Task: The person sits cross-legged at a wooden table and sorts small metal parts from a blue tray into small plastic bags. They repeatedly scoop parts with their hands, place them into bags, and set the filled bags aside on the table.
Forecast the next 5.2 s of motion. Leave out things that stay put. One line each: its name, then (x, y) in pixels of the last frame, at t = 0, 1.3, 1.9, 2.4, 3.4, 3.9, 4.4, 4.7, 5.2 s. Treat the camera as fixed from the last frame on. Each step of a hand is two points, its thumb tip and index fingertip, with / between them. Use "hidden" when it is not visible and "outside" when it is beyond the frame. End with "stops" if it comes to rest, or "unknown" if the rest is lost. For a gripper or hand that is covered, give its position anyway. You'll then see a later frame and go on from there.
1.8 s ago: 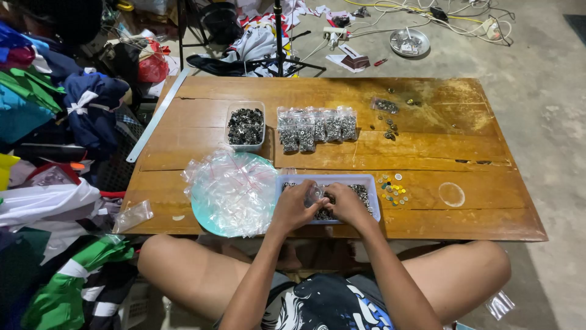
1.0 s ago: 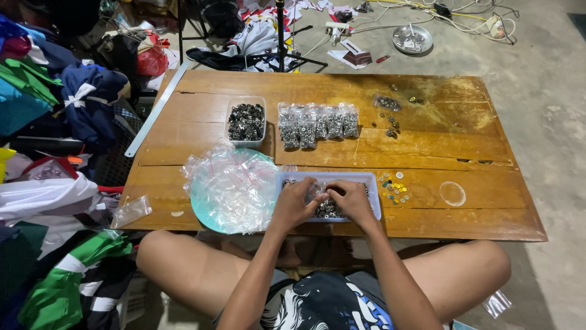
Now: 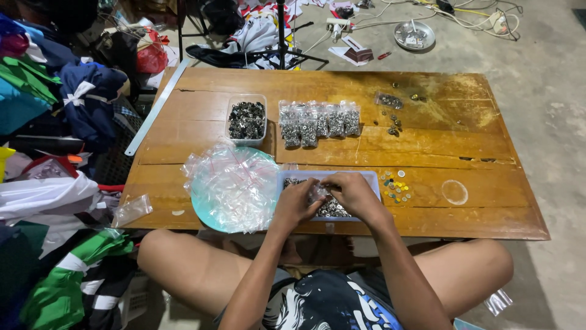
right hand: (329, 190)/(321, 185) (331, 197)/(324, 194) (331, 191)/(324, 184) (330, 193)/(320, 184) (331, 209)/(329, 204) (333, 199)/(329, 194) (329, 193)/(323, 184) (329, 197)/(320, 187) (329, 195)/(320, 189)

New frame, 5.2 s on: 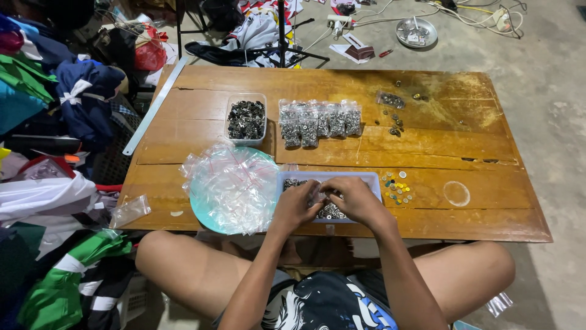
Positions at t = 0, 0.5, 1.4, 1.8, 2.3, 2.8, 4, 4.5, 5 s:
left hand: (320, 206)/(320, 190) (327, 201)/(319, 189) (325, 202)/(319, 188) (324, 202)/(318, 188) (326, 203)/(319, 189) (320, 201)/(318, 178) (325, 200)/(318, 189) (326, 194)/(320, 191) (324, 198)/(317, 184)

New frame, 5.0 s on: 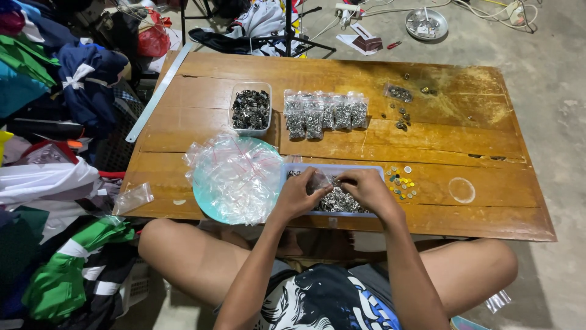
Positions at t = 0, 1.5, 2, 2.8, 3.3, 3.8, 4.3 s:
right hand: (342, 183)/(334, 179) (344, 188)/(341, 185) (340, 195)/(332, 190) (334, 184)/(328, 178) (345, 176)/(338, 168) (328, 198)/(325, 187) (336, 189)/(331, 182)

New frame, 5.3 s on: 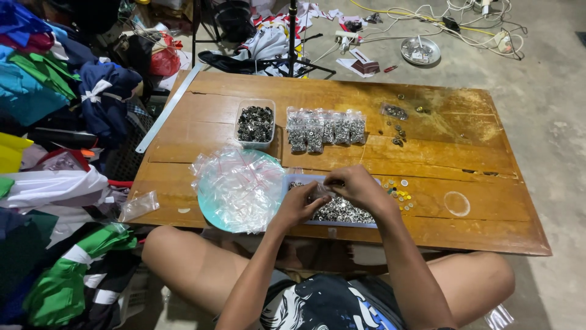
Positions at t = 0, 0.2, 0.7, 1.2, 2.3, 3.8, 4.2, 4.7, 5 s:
left hand: (329, 200)/(319, 195) (330, 201)/(322, 195) (328, 201)/(324, 193) (328, 198)/(321, 192) (325, 195)/(320, 178) (329, 198)/(322, 191) (330, 201)/(320, 194) (329, 199)/(321, 192) (328, 197)/(321, 183)
right hand: (331, 192)/(322, 187) (331, 189)/(324, 187) (329, 190)/(321, 187) (328, 183)/(319, 180) (319, 208)/(317, 198) (329, 181)/(321, 176) (326, 186)/(322, 177) (342, 188)/(339, 182) (357, 193)/(353, 188)

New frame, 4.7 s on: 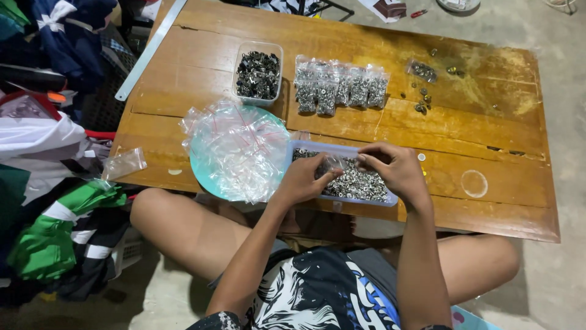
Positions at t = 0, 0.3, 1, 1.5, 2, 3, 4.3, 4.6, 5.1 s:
left hand: (341, 175)/(332, 166) (340, 173)/(333, 155) (340, 167)/(333, 151) (344, 175)/(335, 155) (337, 168)/(328, 156) (338, 165)/(334, 153) (336, 169)/(337, 154) (330, 163)/(334, 151) (340, 168)/(335, 157)
right hand: (357, 163)/(354, 155) (371, 167)/(367, 161) (358, 166)/(353, 159) (355, 158)/(346, 150) (359, 160)/(349, 153) (356, 164)/(350, 155) (359, 170)/(354, 166) (340, 172)/(341, 162) (349, 173)/(344, 167)

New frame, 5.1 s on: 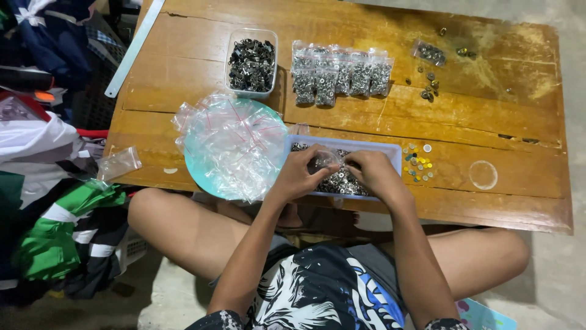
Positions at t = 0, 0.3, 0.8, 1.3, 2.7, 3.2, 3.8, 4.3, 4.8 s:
right hand: (349, 170)/(344, 163) (350, 163)/(343, 156) (343, 164)/(329, 160) (345, 164)/(332, 156) (342, 175)/(337, 159) (352, 170)/(341, 160) (347, 161)/(339, 150) (341, 164)/(331, 158) (354, 155)/(346, 147)

